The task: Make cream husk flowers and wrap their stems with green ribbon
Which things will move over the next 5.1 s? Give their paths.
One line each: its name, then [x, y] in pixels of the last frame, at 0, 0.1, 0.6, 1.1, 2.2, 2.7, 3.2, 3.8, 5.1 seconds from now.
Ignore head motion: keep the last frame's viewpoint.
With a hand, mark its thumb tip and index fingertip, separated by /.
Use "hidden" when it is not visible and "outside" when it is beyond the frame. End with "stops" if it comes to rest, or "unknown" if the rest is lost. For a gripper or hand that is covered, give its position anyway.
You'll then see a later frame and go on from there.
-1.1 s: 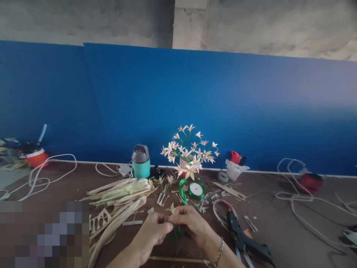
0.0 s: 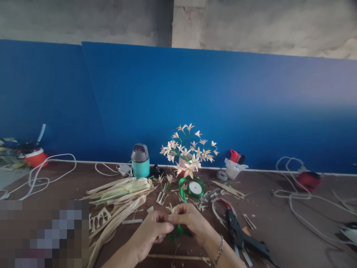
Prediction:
cream husk flower with thin stem: [171, 211] [171, 211] [169, 208] [170, 211] [170, 212] [170, 210] [167, 206] [163, 204] [171, 213]
green satin ribbon: [176, 232] [176, 231] [176, 226] [175, 231] [176, 229] [177, 227] [178, 225] [175, 226] [175, 224]
left hand: [173, 228]/[170, 228] [174, 228]/[169, 228] [173, 222]/[166, 225] [173, 226]/[170, 225] [170, 224]/[167, 229] [172, 221]/[169, 227] [169, 215]/[165, 221] [170, 210]/[168, 218] [170, 214]/[171, 217]
right hand: [168, 219]/[175, 222] [167, 220]/[175, 221] [171, 216]/[173, 216] [172, 219]/[172, 222] [171, 220]/[175, 222] [172, 219]/[174, 220] [170, 211]/[170, 214] [172, 211]/[172, 216] [183, 213]/[180, 217]

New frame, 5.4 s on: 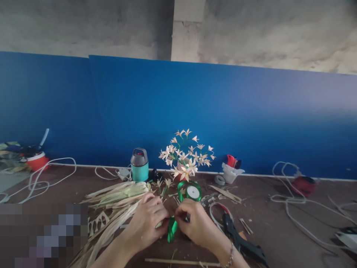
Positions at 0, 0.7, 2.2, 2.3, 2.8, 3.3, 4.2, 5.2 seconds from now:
cream husk flower with thin stem: [169, 216] [169, 217] [167, 212] [165, 210] [165, 209] [164, 207] [167, 213] [167, 214]
green satin ribbon: [172, 227] [173, 227] [175, 220] [176, 219] [177, 218] [177, 218] [174, 225] [174, 226]
black hot glue gun: [238, 240] [238, 240] [238, 240] [238, 240] [238, 240] [203, 216] [187, 227] [189, 228]
left hand: [167, 218]/[170, 222] [166, 219]/[169, 220] [166, 213]/[168, 216] [165, 211]/[167, 214] [165, 210]/[168, 215] [165, 207]/[167, 212] [167, 213]/[170, 217] [166, 213]/[169, 218]
right hand: [181, 219]/[177, 223] [180, 217]/[177, 221] [183, 206]/[178, 206] [199, 202]/[192, 197] [250, 248]/[237, 225] [198, 217]/[196, 209] [184, 228]/[186, 236] [185, 227]/[187, 236]

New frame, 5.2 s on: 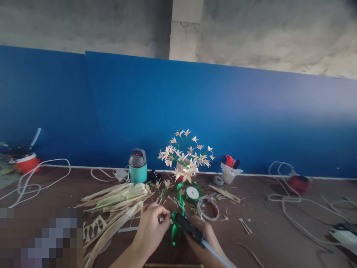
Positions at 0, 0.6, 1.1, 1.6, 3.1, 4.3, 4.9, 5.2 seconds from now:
black hot glue gun: [190, 230] [190, 231] [189, 233] [188, 234] [222, 229] stops
right hand: [186, 229]/[188, 238] [186, 232]/[189, 239] [189, 237]/[190, 238] [189, 235]/[191, 241] [179, 212]/[179, 216] [174, 215]/[178, 222] [175, 214]/[175, 226] [174, 213]/[175, 225]

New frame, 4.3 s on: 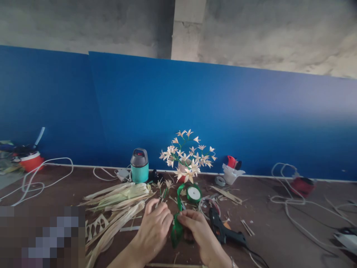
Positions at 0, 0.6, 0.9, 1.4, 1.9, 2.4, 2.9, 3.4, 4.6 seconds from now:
left hand: [168, 218]/[172, 225] [169, 221]/[173, 225] [169, 219]/[172, 224] [170, 220]/[173, 226] [170, 217]/[171, 223] [165, 213]/[170, 214] [169, 216]/[174, 215] [171, 219]/[175, 219] [170, 219]/[173, 223]
right hand: [176, 216]/[180, 223] [176, 214]/[177, 226] [176, 213]/[177, 225] [179, 216]/[180, 225] [182, 217]/[174, 217] [188, 206]/[188, 210] [178, 214]/[175, 213] [180, 211]/[181, 223] [180, 214]/[176, 216]

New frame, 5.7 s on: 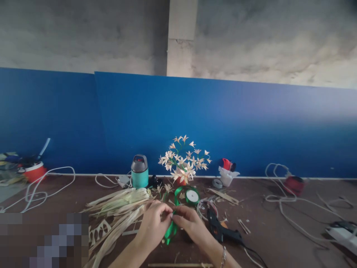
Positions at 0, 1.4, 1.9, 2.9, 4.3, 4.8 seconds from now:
cream husk flower with thin stem: [171, 215] [168, 229] [170, 232] [161, 221] [158, 221] [161, 218]
green satin ribbon: [171, 228] [174, 234] [175, 238] [179, 218] [173, 212] [173, 209]
black-handled scissors: hidden hidden hidden [193, 223] [183, 234] [177, 233]
left hand: [168, 214]/[172, 216] [173, 227]/[169, 227] [176, 231]/[171, 237] [163, 215]/[163, 210] [154, 206]/[152, 206] [161, 212]/[159, 212]
right hand: [171, 216]/[168, 214] [174, 219]/[171, 216] [173, 222]/[175, 227] [201, 229]/[195, 218] [176, 241]/[171, 231] [168, 242]/[166, 227]

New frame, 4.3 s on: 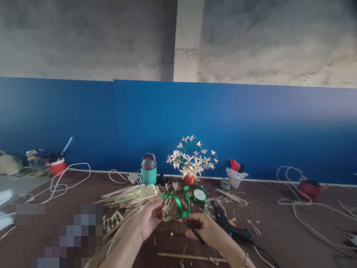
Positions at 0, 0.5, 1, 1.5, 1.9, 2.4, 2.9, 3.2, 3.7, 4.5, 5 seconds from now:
cream husk flower with thin stem: [167, 214] [170, 212] [171, 214] [172, 215] [172, 217] [173, 218] [174, 217] [174, 217] [174, 219] stops
green satin ribbon: [182, 208] [182, 204] [182, 203] [180, 201] [180, 201] [181, 201] [180, 202] [181, 200] [181, 202] [180, 201] [180, 204]
black-handled scissors: [191, 227] [186, 226] [184, 223] [183, 220] stops
left hand: [164, 200]/[161, 201] [170, 207]/[168, 206] [170, 207]/[167, 208] [171, 208]/[167, 210] [171, 209]/[168, 211] [173, 210]/[170, 212] [172, 210]/[169, 212] [173, 210]/[169, 212] [173, 211]/[172, 213] [174, 213]/[171, 215] [175, 215]/[172, 215]
right hand: [185, 234]/[180, 225] [177, 234]/[175, 222] [179, 232]/[176, 219] [182, 230]/[178, 216] [181, 232]/[176, 216] [183, 230]/[175, 219] [181, 230]/[175, 216] [181, 229]/[175, 218] stops

